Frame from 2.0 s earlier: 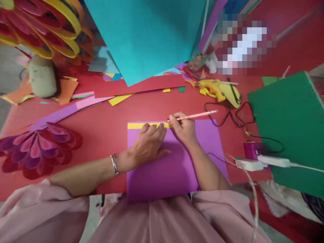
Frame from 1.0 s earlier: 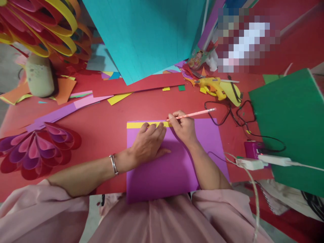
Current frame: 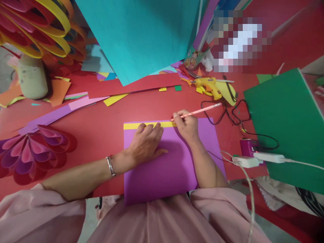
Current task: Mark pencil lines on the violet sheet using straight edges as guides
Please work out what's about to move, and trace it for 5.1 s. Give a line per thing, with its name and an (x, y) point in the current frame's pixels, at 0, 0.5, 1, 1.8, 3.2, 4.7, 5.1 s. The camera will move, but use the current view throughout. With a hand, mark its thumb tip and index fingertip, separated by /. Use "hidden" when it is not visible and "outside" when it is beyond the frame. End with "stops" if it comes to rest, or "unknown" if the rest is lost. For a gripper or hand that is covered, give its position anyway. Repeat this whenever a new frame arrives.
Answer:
pink pencil: (196, 112) (196, 112) (196, 112) (205, 114) (205, 113) (212, 112) (211, 112)
right hand: (174, 114)/(175, 120) (174, 113)/(175, 120) (174, 113)/(175, 120) (183, 113)/(184, 120) (183, 113)/(184, 120) (190, 113)/(190, 119) (190, 112)/(190, 119)

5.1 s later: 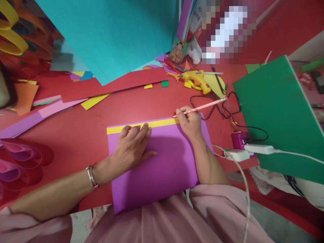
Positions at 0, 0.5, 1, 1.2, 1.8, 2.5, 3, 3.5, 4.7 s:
pink pencil: (199, 108) (194, 121) (163, 153) (164, 150) (169, 151) (175, 149) stops
violet paper sheet: (161, 161) (161, 161) (160, 164) (142, 166) (138, 177) (139, 168) stops
long yellow guide strip: (144, 126) (145, 125) (144, 127) (149, 124) (150, 128) (154, 125) (151, 126) stops
left hand: (157, 152)/(153, 131) (156, 150)/(150, 130) (145, 151)/(144, 131) (126, 151)/(125, 133) (158, 143)/(155, 145) (161, 141)/(165, 133) (161, 141)/(163, 134) (160, 141)/(162, 133) (160, 141)/(160, 133)
right hand: (177, 110)/(178, 117) (181, 106)/(176, 107) (154, 145)/(152, 132) (156, 144)/(155, 131) (161, 143)/(158, 133) (168, 137)/(161, 130) stops

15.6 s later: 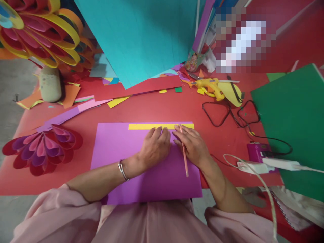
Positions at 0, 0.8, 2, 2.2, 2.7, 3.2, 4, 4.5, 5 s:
pink pencil: (184, 151) (188, 153) (192, 123) (192, 123) (192, 123) (192, 123) (202, 122) stops
right hand: (176, 140)/(171, 132) (177, 142)/(174, 130) (170, 120)/(171, 125) (170, 120)/(171, 125) (171, 120)/(171, 125) (171, 120)/(171, 125) (180, 119)/(180, 125) stops

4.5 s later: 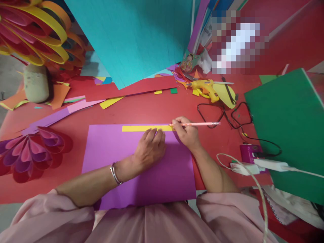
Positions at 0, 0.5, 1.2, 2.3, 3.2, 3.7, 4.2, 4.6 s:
pink pencil: (194, 124) (195, 124) (205, 123) (203, 120) (195, 124) (195, 124) (205, 119) (202, 119)
right hand: (174, 121)/(174, 126) (173, 121)/(174, 126) (181, 119)/(180, 125) (181, 119)/(180, 125) (174, 120)/(173, 125) (173, 120)/(172, 125) (183, 118)/(182, 125) (181, 119)/(181, 125)

